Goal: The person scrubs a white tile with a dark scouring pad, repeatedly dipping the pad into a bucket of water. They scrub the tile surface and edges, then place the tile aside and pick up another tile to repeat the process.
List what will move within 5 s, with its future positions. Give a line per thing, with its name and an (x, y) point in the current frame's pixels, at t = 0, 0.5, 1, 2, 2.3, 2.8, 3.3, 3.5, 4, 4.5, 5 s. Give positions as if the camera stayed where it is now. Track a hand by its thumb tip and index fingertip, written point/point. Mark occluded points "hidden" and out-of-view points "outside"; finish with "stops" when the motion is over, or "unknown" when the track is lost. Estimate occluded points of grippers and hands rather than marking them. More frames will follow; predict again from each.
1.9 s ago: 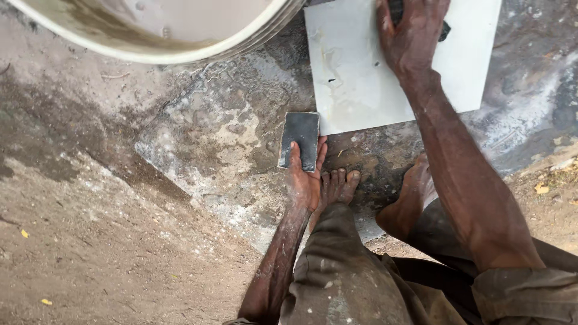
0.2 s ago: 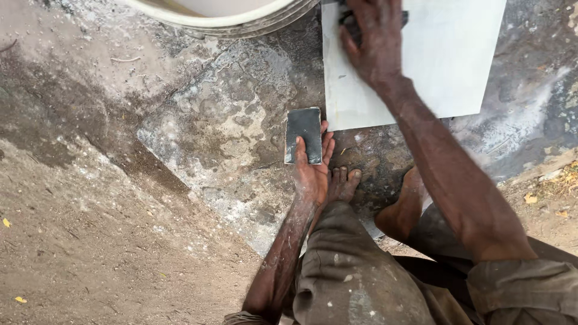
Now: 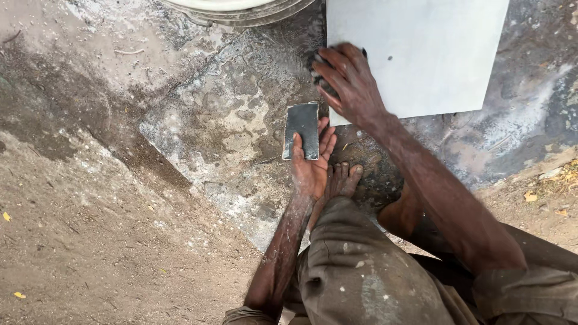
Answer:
dark crumpled cloth: (332, 72) (440, 76) (407, 52) outside (432, 97) (361, 51) (357, 62) (356, 63) (357, 60) (354, 65) (355, 64)
dark rectangular sanding pad: (302, 131) (347, 84) (368, 107) (479, 94) (437, 102) (447, 21) (435, 97) (430, 54) (433, 16) (434, 89) (438, 125)
left hand: (294, 134)/(315, 120) (338, 96)/(345, 85) (362, 119)/(359, 102) outside (430, 113)/(435, 90) (369, 85)/(386, 58) (366, 86)/(385, 64) (366, 89)/(383, 64) stops
right hand: (320, 88)/(321, 60) (437, 76)/(450, 61) (393, 94)/(397, 73) (448, 102)/(484, 86) (404, 94)/(443, 77) (428, 26)/(457, 22) (417, 76)/(453, 70) (414, 61)/(452, 52) (424, 33)/(449, 28) (417, 70)/(438, 64) (418, 99)/(454, 89)

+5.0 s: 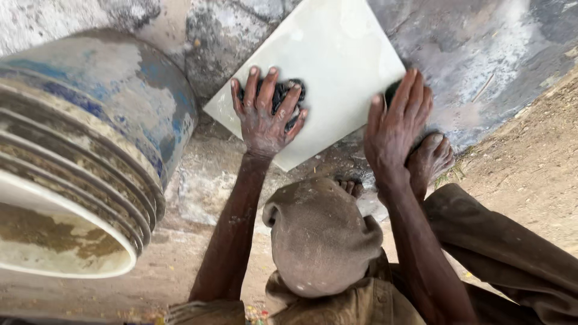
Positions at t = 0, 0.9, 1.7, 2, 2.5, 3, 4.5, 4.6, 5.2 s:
dark crumpled cloth: (278, 97) (275, 97) (270, 99) (267, 102) (267, 105) (266, 100) (268, 89) (268, 100) (327, 102)
dark rectangular sanding pad: (399, 97) (355, 33) (356, 51) (383, 102) (341, 61) outside (276, 39) (299, 19) (315, 13)
left hand: (305, 106)/(299, 85) (304, 108)/(296, 85) (294, 109)/(286, 87) (291, 112)/(283, 90) (288, 113)/(278, 92) (293, 110)/(284, 89) (283, 83)/(266, 76) (292, 90)/(273, 89) (338, 123)/(335, 100)
right hand: (366, 78)/(400, 47) (341, 56)/(375, 22) (342, 63)/(370, 28) (350, 88)/(384, 55) (324, 70)/(356, 35) (298, 28)/outside (273, 59)/(258, 13) (293, 53)/(277, 0) (284, 47)/outside

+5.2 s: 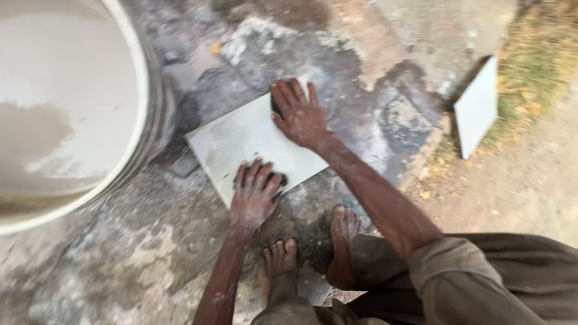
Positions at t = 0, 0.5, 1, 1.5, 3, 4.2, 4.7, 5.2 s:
dark crumpled cloth: (269, 181) (269, 178) (280, 166) (273, 173) (279, 169) (271, 176) (273, 174) (277, 173)
dark rectangular sanding pad: (284, 101) (286, 100) (237, 117) (268, 109) (216, 129) (288, 96) (293, 96) (298, 96)
left hand: (275, 203)/(277, 177) (275, 201)/(277, 173) (294, 189)/(297, 162) (289, 197)/(288, 169) (295, 192)/(294, 165) (286, 201)/(285, 171) (288, 199)/(286, 169) (290, 195)/(289, 170)
right hand: (258, 117)/(256, 81) (257, 117)/(258, 82) (235, 137)/(224, 112) (277, 116)/(258, 84) (225, 145)/(200, 125) (295, 104)/(284, 83) unknown

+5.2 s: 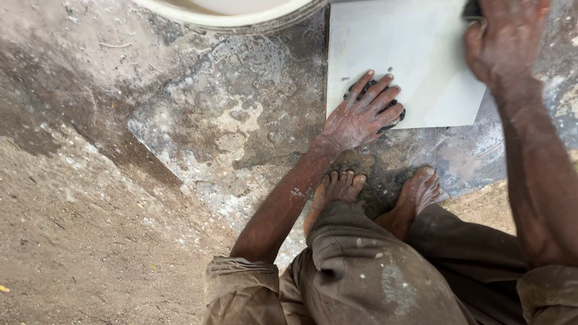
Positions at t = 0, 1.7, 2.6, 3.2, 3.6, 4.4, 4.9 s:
dark crumpled cloth: (377, 104) (382, 91) (411, 94) hidden hidden hidden hidden
dark rectangular sanding pad: (479, 11) hidden (346, 33) (364, 129) (366, 122) (365, 90) (356, 90)
left hand: (377, 133)/(395, 106) (395, 102)/(402, 83) (426, 102)/(442, 86) (437, 97)/(456, 80) (453, 77)/(430, 49) (441, 97)/(452, 81) (443, 102)/(461, 83)

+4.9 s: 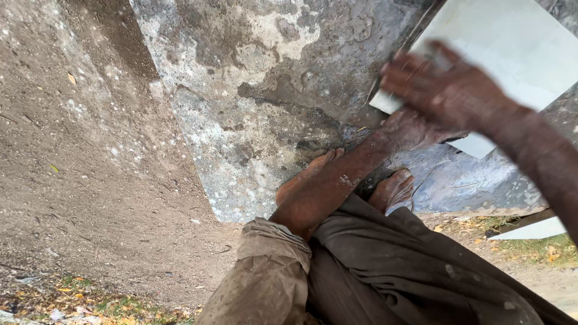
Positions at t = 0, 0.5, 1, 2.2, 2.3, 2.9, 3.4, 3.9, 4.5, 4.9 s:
dark crumpled cloth: hidden (438, 115) (439, 123) (457, 113) (455, 113) (447, 107) (444, 112) (444, 110) (454, 117) hidden
dark rectangular sanding pad: (402, 78) (409, 68) (417, 58) (427, 43) (404, 76) (419, 58) (434, 40) (462, 6) (433, 46) (393, 101)
left hand: (448, 129)/(473, 120) (441, 126)/(467, 120) (430, 102)/(457, 69) (461, 126)/(485, 103) (460, 126)/(485, 106) (459, 116)/(478, 107) (456, 121)/(474, 110) (460, 120)/(474, 110) (465, 131)/(476, 113) (476, 127)/(490, 96)
right hand: (416, 113)/(386, 80) (444, 94)/(402, 55) (425, 101)/(394, 65) (425, 96)/(381, 66) (425, 102)/(383, 73) (458, 60)/(429, 32) (438, 55)/(417, 43) (470, 26)/(459, 3) (437, 83)/(409, 54) (409, 115)/(379, 85)

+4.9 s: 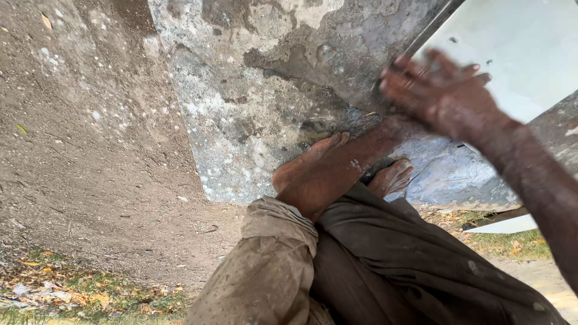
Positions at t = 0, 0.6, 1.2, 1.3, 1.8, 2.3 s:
dark crumpled cloth: hidden hidden (450, 106) (449, 108) (447, 101) outside
dark rectangular sanding pad: (403, 88) (397, 95) outside (470, 7) (543, 100) (460, 163)
left hand: (475, 124)/(493, 94) (473, 114)/(492, 85) (462, 119)/(480, 111) (457, 122)/(473, 113) (458, 105)/(483, 89) outside
right hand: (417, 105)/(391, 71) (423, 108)/(407, 61) (484, 45)/(446, 14) (445, 80)/(417, 38) outside (469, 171)/(478, 165)

